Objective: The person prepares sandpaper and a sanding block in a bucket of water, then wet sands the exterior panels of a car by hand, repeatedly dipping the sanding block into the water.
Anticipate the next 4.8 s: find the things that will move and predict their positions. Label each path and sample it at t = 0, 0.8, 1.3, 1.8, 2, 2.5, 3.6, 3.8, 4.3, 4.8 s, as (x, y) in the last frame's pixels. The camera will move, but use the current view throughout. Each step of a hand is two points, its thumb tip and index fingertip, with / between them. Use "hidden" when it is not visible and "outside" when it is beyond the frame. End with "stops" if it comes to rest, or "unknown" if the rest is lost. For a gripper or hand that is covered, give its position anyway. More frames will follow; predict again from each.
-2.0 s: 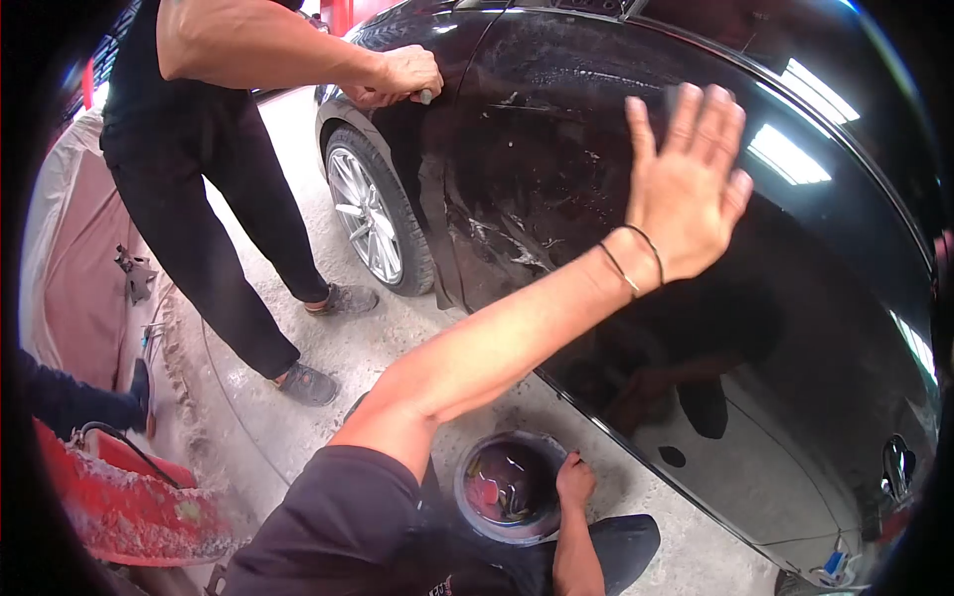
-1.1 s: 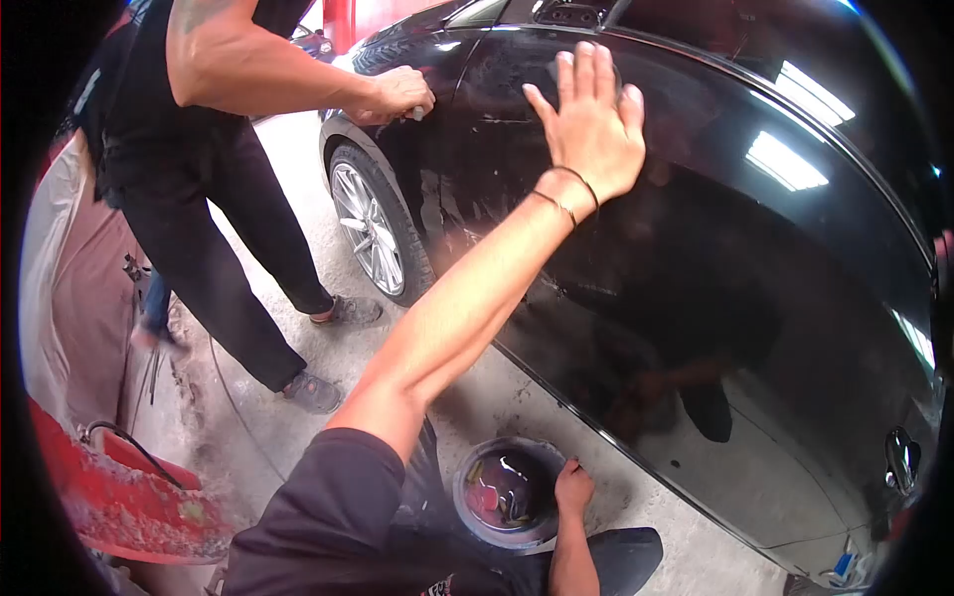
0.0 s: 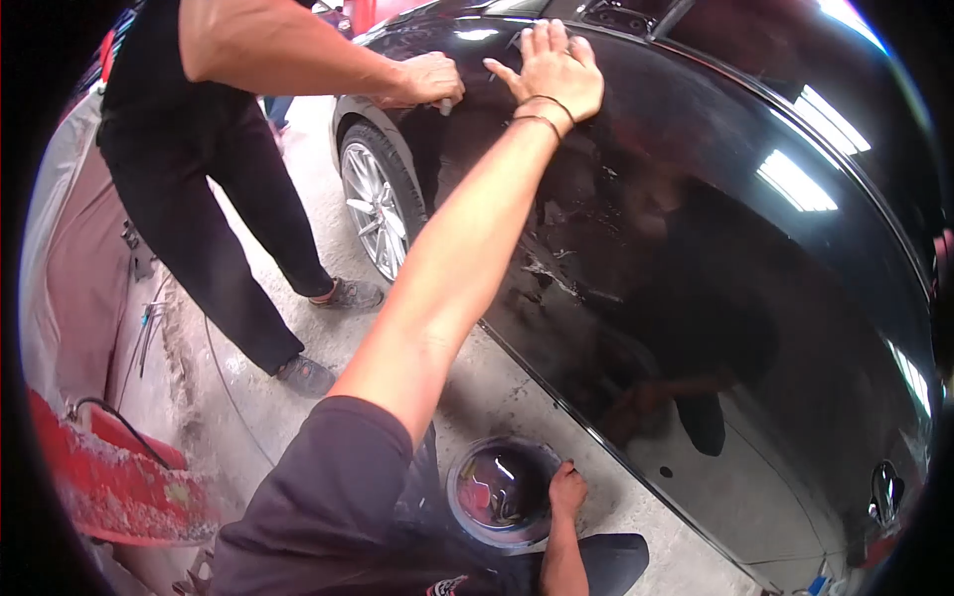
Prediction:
dark grey sandpaper pad: (552, 48) (537, 43) (548, 47) (604, 62) (690, 102) (617, 115) (673, 145) (641, 135) (514, 88) (500, 114)
left hand: (585, 47)/(557, 23) (571, 40)/(533, 22) (589, 50)/(574, 24) (645, 87)/(635, 45) (730, 137)/(718, 87) (669, 151)/(648, 92) (714, 191)/(693, 132) (676, 175)/(665, 114) (546, 82)/(512, 61) (531, 108)/(499, 83)

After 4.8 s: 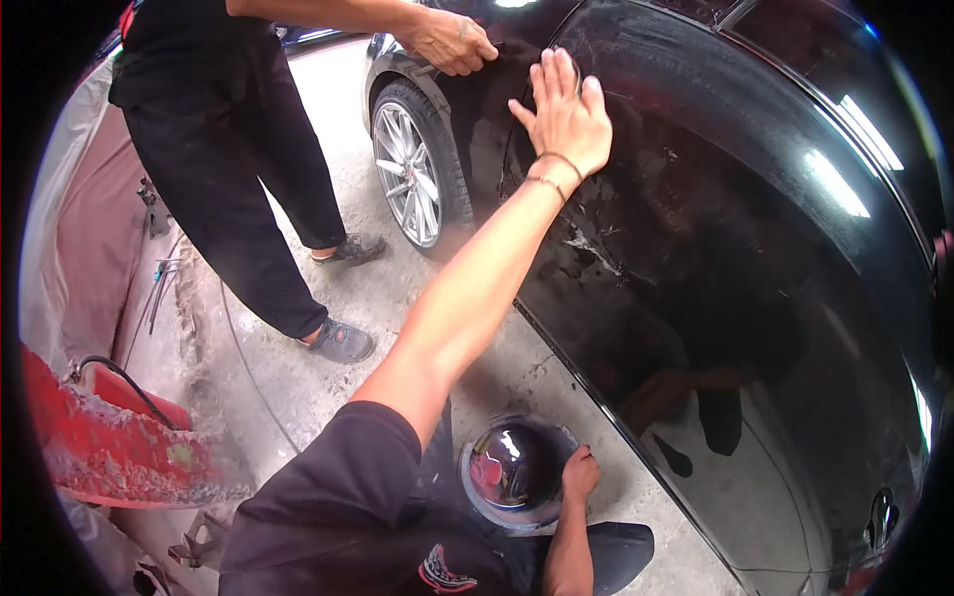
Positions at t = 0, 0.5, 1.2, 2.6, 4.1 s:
dark grey sandpaper pad: (560, 80) (610, 100) (621, 68) (640, 61) (595, 37)
left hand: (595, 79)/(561, 49) (641, 106)/(596, 68) (663, 93)/(631, 42) (674, 79)/(652, 34) (637, 43)/(606, 11)

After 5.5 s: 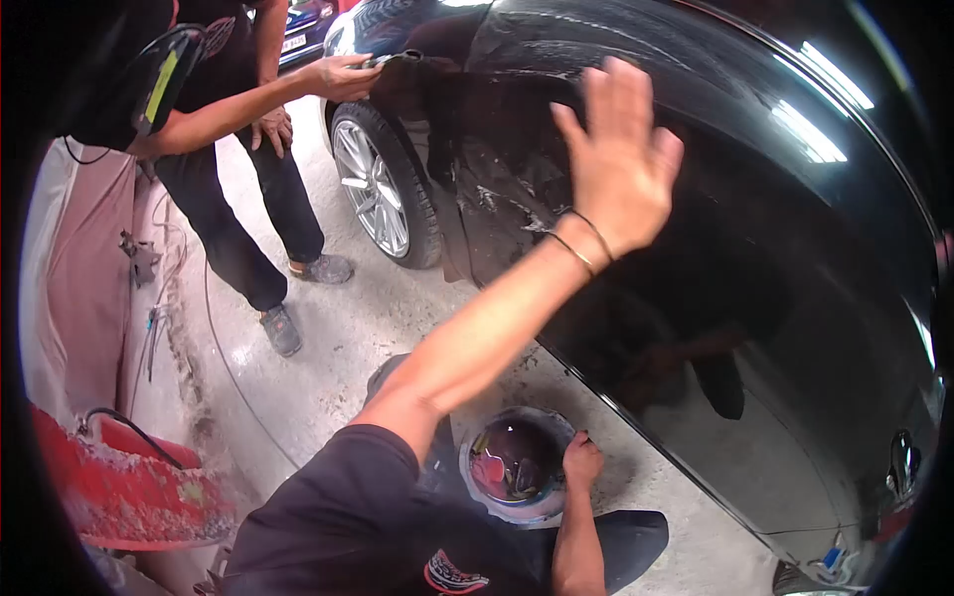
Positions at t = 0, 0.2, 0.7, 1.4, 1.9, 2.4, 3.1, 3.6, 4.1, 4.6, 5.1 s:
dark grey sandpaper pad: (614, 101) (513, 75) (491, 48) (545, 28) (526, 12) (519, 7) (605, 17) (568, 15) (597, 27) (522, 73) (553, 121)
left hand: (654, 129)/(618, 66) (564, 85)/(529, 45) (545, 56)/(508, 23) (581, 55)/(565, 13) (561, 26)/outside (562, 1)/outside (667, 36)/(640, 14) (627, 40)/(613, 21) (668, 50)/(635, 4) (569, 76)/(522, 49) (595, 126)/(543, 96)

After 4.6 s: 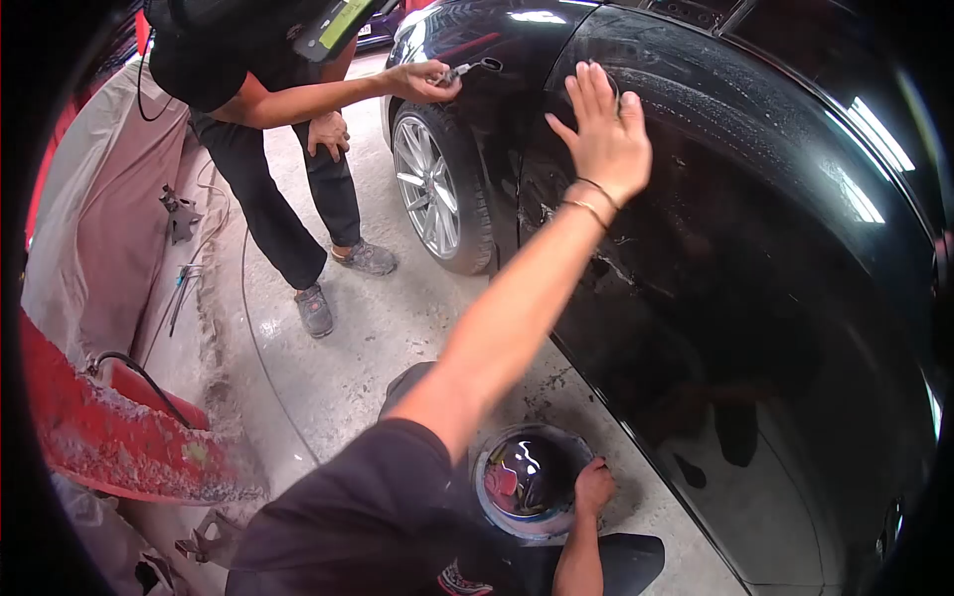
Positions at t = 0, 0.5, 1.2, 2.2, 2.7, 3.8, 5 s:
dark grey sandpaper pad: (599, 95) (625, 148) (572, 291) (526, 433) (525, 427) (528, 434) (535, 434)
left hand: (645, 105)/(601, 71) (665, 159)/(617, 121) (555, 313)/(580, 274) (539, 426)/(521, 434) (542, 421)/(525, 428) (545, 418)/(533, 423) (548, 413)/(519, 431)
right hand: (599, 457)/(593, 473) (602, 457)/(594, 474) (587, 439)/(587, 455) (592, 439)/(590, 456) (584, 405)/(579, 404) (519, 149)/(525, 145) (536, 461)/(556, 437)

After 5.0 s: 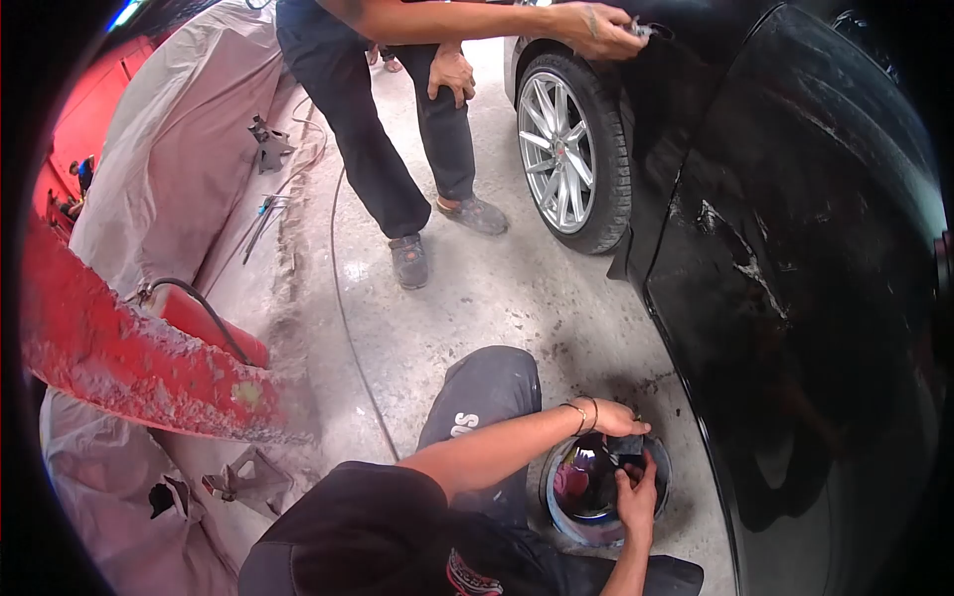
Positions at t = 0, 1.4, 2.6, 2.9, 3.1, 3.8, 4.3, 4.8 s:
dark grey sandpaper pad: (629, 446) (654, 438) (657, 475) stops
yellow and black sanding block: hidden hidden (681, 492) (662, 552) (656, 532) (615, 522) (615, 521) (810, 276)
left hand: (652, 429)/(614, 439) (597, 500)/(600, 490) (690, 499)/(697, 458) (666, 552)/(689, 510) (662, 540)/(680, 501) (615, 550)/(634, 509) (621, 542)/(636, 505) (834, 283)/(820, 221)
right hand: (621, 474)/(647, 452) (647, 446)/(661, 430) (657, 484)/(663, 480) stops

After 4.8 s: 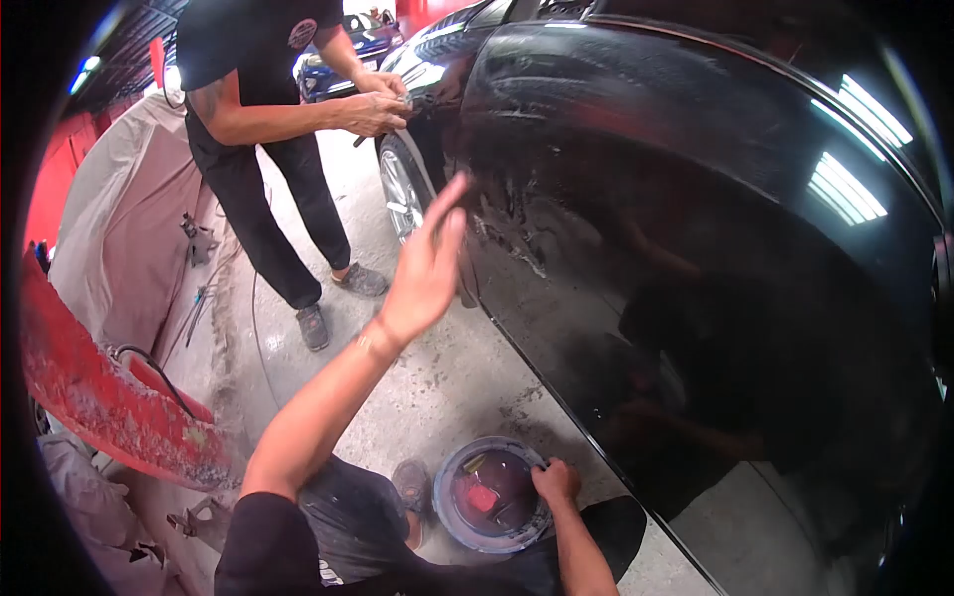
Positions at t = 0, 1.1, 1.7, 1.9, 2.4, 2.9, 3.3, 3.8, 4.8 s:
yellow and black sanding block: (452, 226) (584, 62) (634, 79) (565, 78) (582, 168) (616, 250) (577, 206) (539, 194) (481, 179)
left hand: (466, 221)/(464, 187) (629, 65)/(617, 34) (665, 95)/(650, 48) (608, 86)/(576, 52) (608, 178)/(560, 136) (647, 234)/(623, 184) (604, 226)/(574, 183) unknown

